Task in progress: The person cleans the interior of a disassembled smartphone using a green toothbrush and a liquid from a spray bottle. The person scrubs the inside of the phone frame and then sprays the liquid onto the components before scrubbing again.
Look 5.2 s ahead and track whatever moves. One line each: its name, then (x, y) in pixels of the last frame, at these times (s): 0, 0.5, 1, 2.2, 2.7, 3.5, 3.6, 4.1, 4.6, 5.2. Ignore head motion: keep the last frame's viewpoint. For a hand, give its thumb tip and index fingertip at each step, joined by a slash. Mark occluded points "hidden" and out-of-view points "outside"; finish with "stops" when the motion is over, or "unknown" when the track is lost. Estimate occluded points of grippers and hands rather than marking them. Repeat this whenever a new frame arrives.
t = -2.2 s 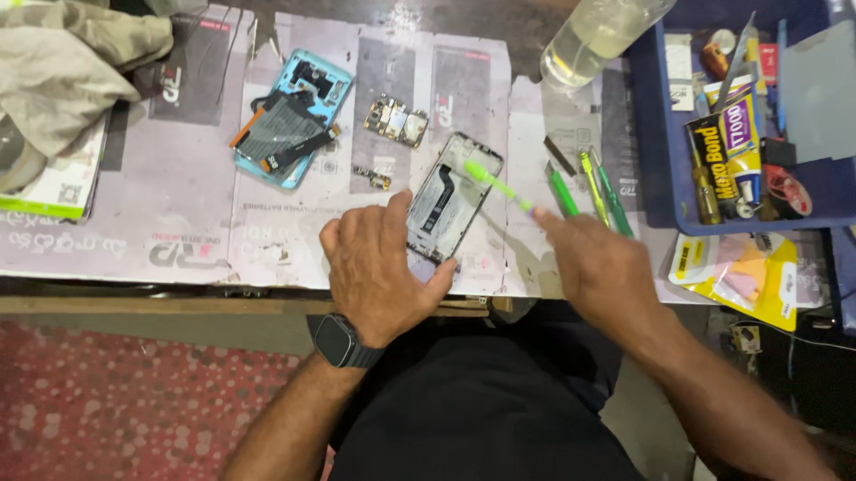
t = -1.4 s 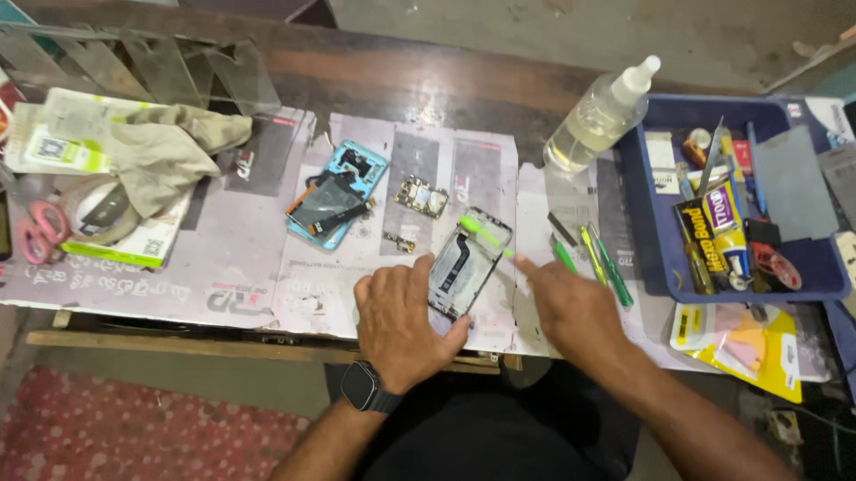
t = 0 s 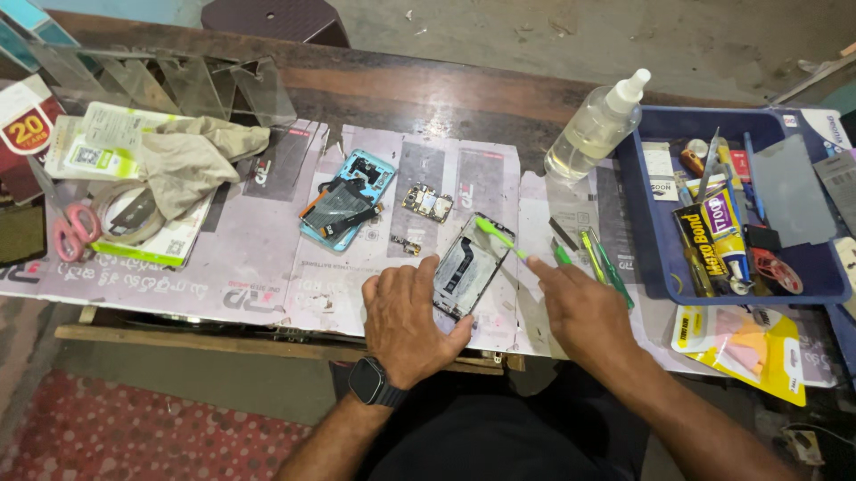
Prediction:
green toothbrush: (522, 254) (514, 265) (513, 254) (539, 254) (543, 269) (502, 300) (511, 275) (485, 303) (498, 287) (484, 312)
left hand: (468, 320)/(433, 254) (467, 316)/(428, 247) (464, 316)/(420, 241) (467, 318)/(428, 245) (465, 319)/(428, 248) (466, 314)/(421, 238) stops
right hand: (546, 294)/(530, 266) (543, 295)/(526, 268) (534, 287)/(519, 263) (559, 283)/(545, 257) (572, 301)/(557, 270) (541, 319)/(522, 298) (534, 315)/(516, 294) (523, 315)/(503, 292) (522, 322)/(503, 298) (527, 336)/(499, 315)

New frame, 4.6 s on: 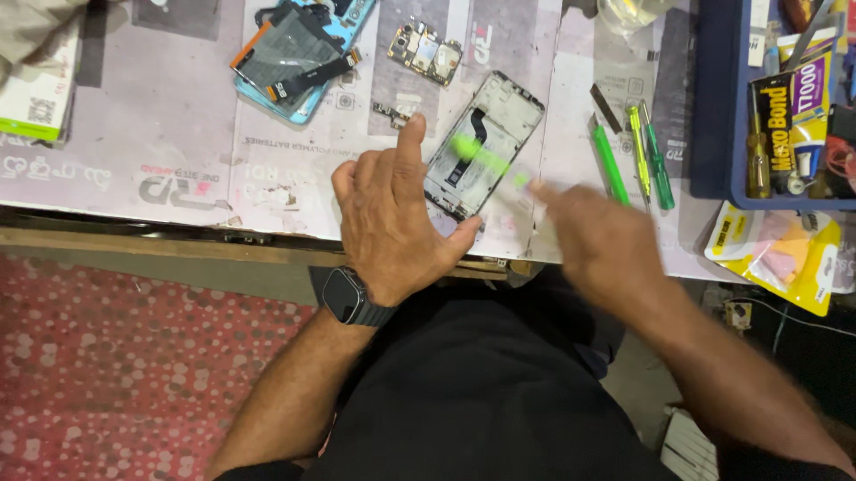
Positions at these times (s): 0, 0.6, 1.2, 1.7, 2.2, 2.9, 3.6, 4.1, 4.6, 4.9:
green toothbrush: (519, 179) (497, 211) (519, 219) (539, 214) (545, 208) (548, 196) (567, 184) (613, 136) (585, 155) (571, 151)
right hand: (544, 225)/(524, 196) (548, 243)/(518, 218) (582, 243)/(543, 221) (588, 240)/(557, 219) (594, 231)/(566, 208) (608, 212)/(577, 186) (635, 196)/(596, 181) (647, 173)/(623, 151) (634, 179)/(610, 157) (607, 195)/(584, 166)

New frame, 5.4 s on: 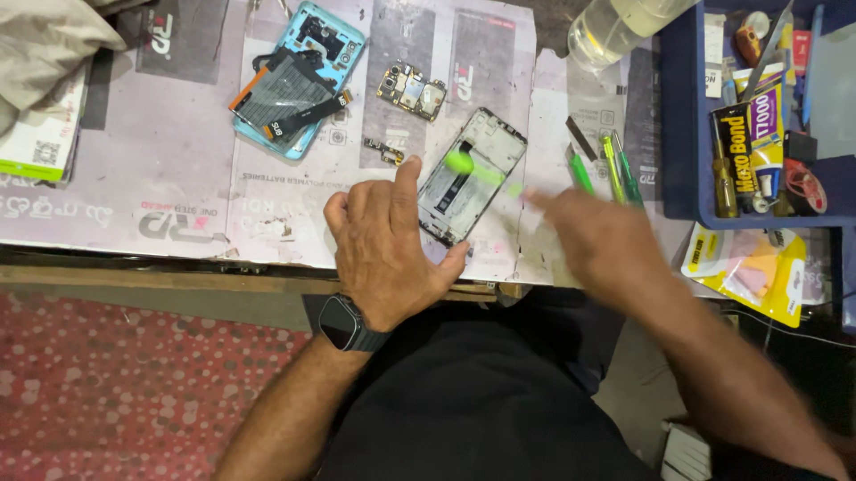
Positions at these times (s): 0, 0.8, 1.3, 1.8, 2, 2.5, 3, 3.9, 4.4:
green toothbrush: (512, 188) (504, 184) (512, 190) (498, 218) (499, 204) (539, 195) (573, 190) (517, 214) (543, 185)
left hand: (462, 245)/(410, 158) (462, 244)/(405, 154) (463, 244)/(406, 152) (463, 241)/(406, 150) (465, 238)/(410, 147) (492, 248)/(431, 155) (543, 412)/(544, 375) (523, 276)/(507, 258) (514, 301)/(490, 282)
right hand: (556, 230)/(522, 204) (539, 225)/(509, 201) (550, 237)/(516, 210) (541, 236)/(520, 208) (544, 231)/(527, 205) (570, 222)/(560, 206) (601, 217)/(596, 200) (546, 247)/(540, 216) (569, 226)/(566, 189)

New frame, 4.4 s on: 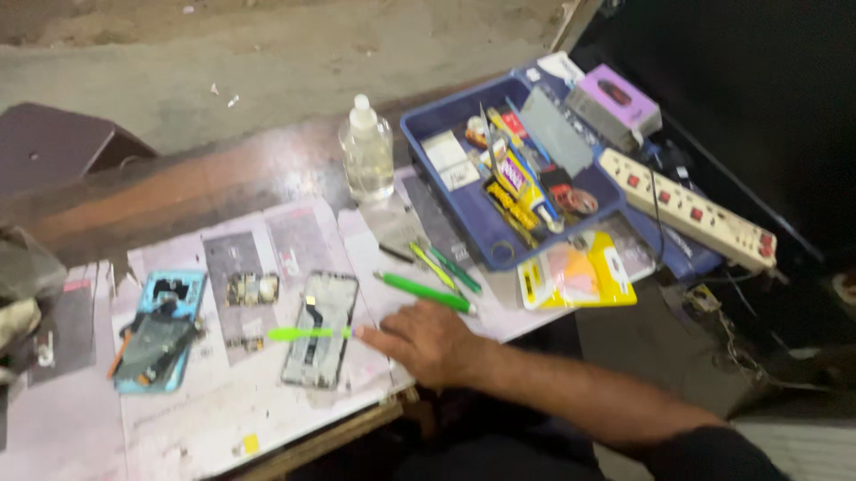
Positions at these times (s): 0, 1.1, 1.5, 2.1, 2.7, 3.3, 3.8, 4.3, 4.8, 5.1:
green toothbrush: (345, 333) (344, 308) (349, 305) (359, 297) (347, 274) (375, 279) (392, 287) (396, 262) (384, 285) (399, 263)
gray phone frame with black ribbon cable: (320, 330) (320, 330) (320, 330) (319, 313) (327, 333) (301, 304) (303, 292) (313, 298) (309, 303) (310, 305)
left hand: (458, 415)/(434, 406) (438, 448)/(426, 449) (295, 407)/(249, 381) (341, 339)/(283, 320) (321, 333)/(303, 336) (277, 300)/(321, 280) (270, 254)/(327, 259) (297, 289)/(330, 266) (288, 296)/(327, 269) (288, 300)/(326, 274)
right hand: (392, 349)/(360, 328) (390, 320)/(358, 307) (376, 318)/(360, 299) (386, 312)/(375, 286) (371, 304)/(356, 278) (398, 307)/(382, 271) (404, 298)/(395, 278) (412, 274)/(397, 257) (406, 281)/(387, 275) (410, 277)/(396, 268)

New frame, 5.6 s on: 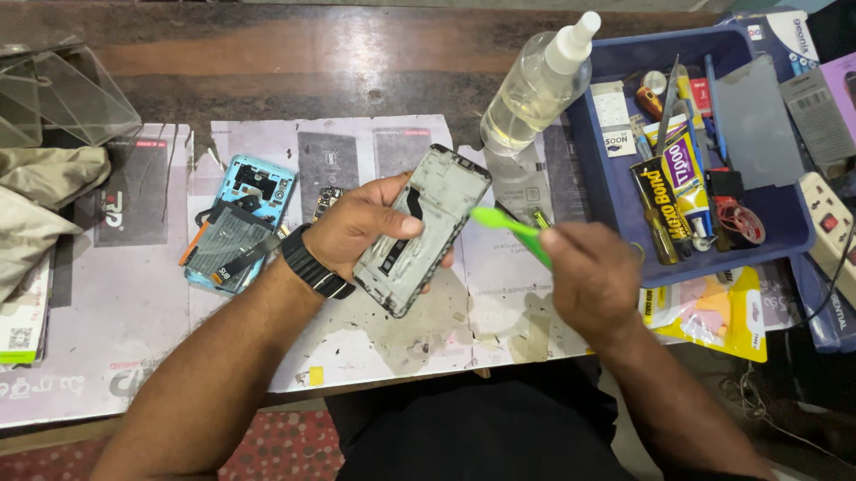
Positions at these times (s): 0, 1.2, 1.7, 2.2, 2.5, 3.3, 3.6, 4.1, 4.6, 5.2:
green toothbrush: (535, 234) (528, 240) (527, 244) (571, 223) (540, 217) (567, 224) (561, 225) (572, 222) (551, 213) (551, 211)
left hand: (414, 223)/(452, 198) (422, 230)/(470, 193) (423, 228)/(467, 191) (417, 234)/(475, 190) (420, 242)/(474, 189) (410, 249)/(475, 209) (414, 252)/(474, 216) stops
right hand: (555, 236)/(551, 226) (490, 239)/(479, 221) (487, 236)/(483, 223) (507, 229)/(524, 192) (535, 243)/(536, 215) (587, 235)/(574, 206) (590, 236)/(575, 207) (589, 240)/(576, 205) (577, 234)/(562, 201) (569, 232)/(557, 198)

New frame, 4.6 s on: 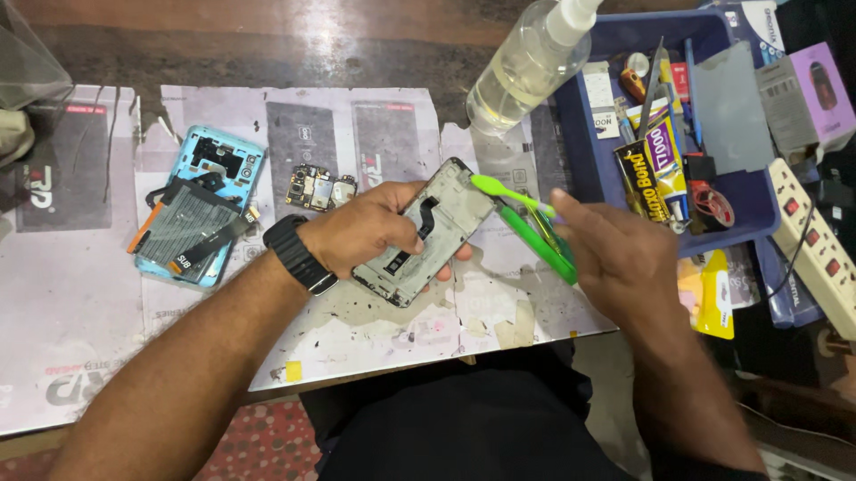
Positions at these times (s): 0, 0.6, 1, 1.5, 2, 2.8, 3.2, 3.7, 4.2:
green toothbrush: (546, 210) (546, 208) (536, 215) (505, 204) (508, 206) (498, 217) (490, 217) (492, 220) (492, 224)
left hand: (413, 251)/(467, 215) (411, 249)/(464, 215) (413, 251)/(465, 214) (414, 250)/(464, 209) (411, 249)/(463, 212) (409, 245)/(460, 209) (409, 245)/(460, 210) (431, 210)/(459, 211) (431, 218)/(458, 215)
right hand: (569, 231)/(560, 199) (562, 228)/(555, 195) (556, 234)/(548, 201) (526, 219)/(520, 185) (520, 227)/(517, 195) (513, 233)/(506, 201) (503, 243)/(499, 206) (504, 246)/(500, 209) (505, 248)/(501, 216)

